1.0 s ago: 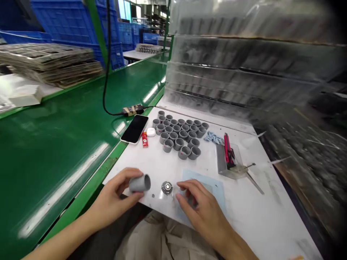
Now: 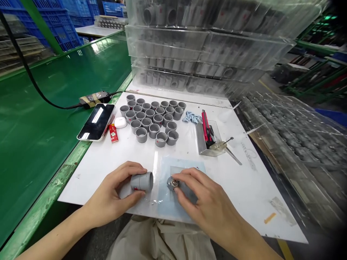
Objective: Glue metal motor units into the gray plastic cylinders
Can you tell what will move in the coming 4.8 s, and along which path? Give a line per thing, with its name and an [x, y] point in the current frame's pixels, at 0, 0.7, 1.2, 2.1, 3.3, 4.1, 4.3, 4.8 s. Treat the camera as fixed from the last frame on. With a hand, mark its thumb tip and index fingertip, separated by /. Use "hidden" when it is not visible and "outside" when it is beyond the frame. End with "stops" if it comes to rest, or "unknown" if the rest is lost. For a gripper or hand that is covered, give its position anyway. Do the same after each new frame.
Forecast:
gray plastic cylinder: [142, 182] [144, 188] [145, 192] [145, 194] [165, 181] [168, 180] stops
round metal motor unit: [173, 183] [172, 182] [164, 194] [159, 195] hidden [169, 180] stops
thin metal rod tool: [227, 142] [227, 142] [227, 142] [227, 142] [227, 142] [228, 139] [234, 137] [277, 140]
left hand: [141, 189]/[148, 173] [141, 195]/[147, 177] [141, 200]/[151, 182] [143, 202]/[152, 183] [169, 189]/[167, 170] [165, 185]/[170, 171] stops
right hand: [179, 186]/[171, 177] [179, 186]/[173, 182] [170, 197]/[167, 192] [165, 202]/[161, 194] [183, 219]/[172, 190] [228, 141]/[228, 138] [232, 138]/[230, 141] [277, 141]/[282, 141]

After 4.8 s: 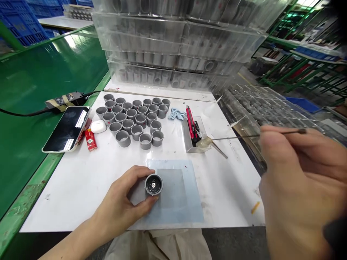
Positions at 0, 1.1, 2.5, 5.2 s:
gray plastic cylinder: [153, 186] [153, 183] [160, 199] hidden
thin metal rod tool: [258, 135] [172, 176] [179, 200] [212, 136]
white glue bottle with long nozzle: [220, 131] [220, 131] [220, 131] [241, 176]
left hand: [150, 192]/[155, 175] [151, 190]/[155, 173] [146, 200]/[162, 186] [97, 159]/[102, 149]
right hand: [257, 136]/[263, 136] [179, 177]/[175, 171] [182, 202]/[177, 199] [241, 182]/[234, 168]

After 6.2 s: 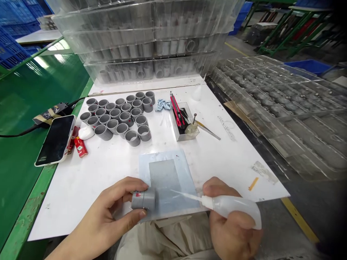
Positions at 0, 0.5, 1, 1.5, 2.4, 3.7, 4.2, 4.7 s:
gray plastic cylinder: [144, 199] [143, 191] [143, 191] [144, 192] [142, 193] [141, 193] [141, 193] [144, 195]
white glue bottle with long nozzle: [234, 209] [220, 205] [207, 202] [195, 198] [197, 198] [197, 199] [200, 197] [202, 191]
left hand: [141, 203]/[146, 187] [138, 185]/[144, 179] [144, 175]/[142, 202] [144, 176]/[141, 202] [141, 178]/[148, 190] [141, 178]/[148, 189] [140, 179]/[146, 185] [142, 193]/[143, 185]

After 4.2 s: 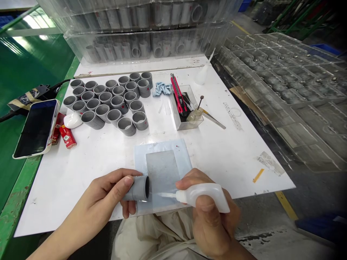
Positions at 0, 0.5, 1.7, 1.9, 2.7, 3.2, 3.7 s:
gray plastic cylinder: [136, 188] [138, 192] [137, 190] [135, 190] [129, 190] stops
white glue bottle with long nozzle: [206, 196] [208, 188] [209, 192] [217, 188] [194, 185] [191, 183] [195, 181]
left hand: [135, 173]/[143, 178] [137, 189]/[139, 178] [136, 198]/[140, 177] [136, 199]/[134, 188] [135, 197]/[132, 184] [134, 197]/[133, 183] [137, 199]/[134, 178]
right hand: [199, 199]/[182, 188] [205, 189]/[184, 180] [206, 190]/[183, 187] [226, 184]/[190, 185] [186, 183]/[170, 183] [182, 180]/[169, 179] [189, 177]/[174, 176]

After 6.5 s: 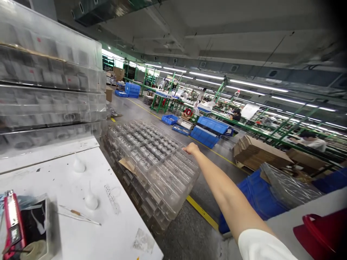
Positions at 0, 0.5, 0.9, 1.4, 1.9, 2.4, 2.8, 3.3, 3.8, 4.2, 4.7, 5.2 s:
round metal motor unit: hidden [174, 148] outside outside hidden hidden hidden hidden hidden hidden hidden hidden
right hand: [184, 146]/[187, 145] [173, 150]/[176, 150] outside outside unknown

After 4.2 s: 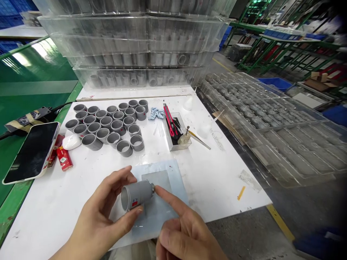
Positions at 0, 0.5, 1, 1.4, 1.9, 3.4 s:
gray plastic cylinder: [137, 195] [133, 191] [141, 194] [143, 192] [142, 190] [146, 207]
round metal motor unit: [152, 188] [147, 191] [142, 194] [142, 192] [142, 191] hidden
thin metal rod tool: [187, 132] [187, 132] [190, 131] [218, 125] [148, 181] hidden
left hand: [135, 199]/[130, 171] [138, 195]/[130, 171] [141, 199]/[136, 179] [139, 200]/[135, 175] [138, 200]/[135, 174] [135, 210]/[146, 194]
right hand: [158, 228]/[154, 192] [164, 208]/[158, 185] [190, 128]/[189, 129] [225, 125]/[224, 120] [150, 180]/[143, 178] unknown

